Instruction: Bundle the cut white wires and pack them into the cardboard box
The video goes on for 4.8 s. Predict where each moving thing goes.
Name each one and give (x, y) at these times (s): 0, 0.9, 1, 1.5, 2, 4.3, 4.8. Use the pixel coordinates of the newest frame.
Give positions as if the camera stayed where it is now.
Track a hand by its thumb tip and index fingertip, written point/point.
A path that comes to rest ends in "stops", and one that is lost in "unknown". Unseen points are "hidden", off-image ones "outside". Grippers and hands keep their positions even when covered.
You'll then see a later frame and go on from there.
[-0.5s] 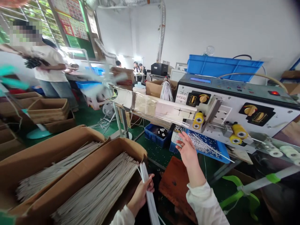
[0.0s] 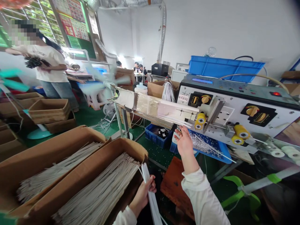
thick bundle of white wires: (152, 199) (154, 200) (155, 200) (163, 206) (173, 207) hidden (155, 198)
small bunch of cut white wires: (173, 119) (173, 120) (173, 120) (165, 174) (179, 205) hidden hidden
left hand: (153, 177)/(154, 179) (155, 176)/(156, 179) (156, 176)/(157, 179) (166, 177)/(169, 183) (175, 180)/(185, 183) unknown
right hand: (182, 128)/(183, 126) (185, 121)/(186, 118) (185, 120)/(185, 117) (179, 188)/(178, 196) (175, 166)/(175, 167) (203, 209)/(201, 208) (204, 209)/(202, 211)

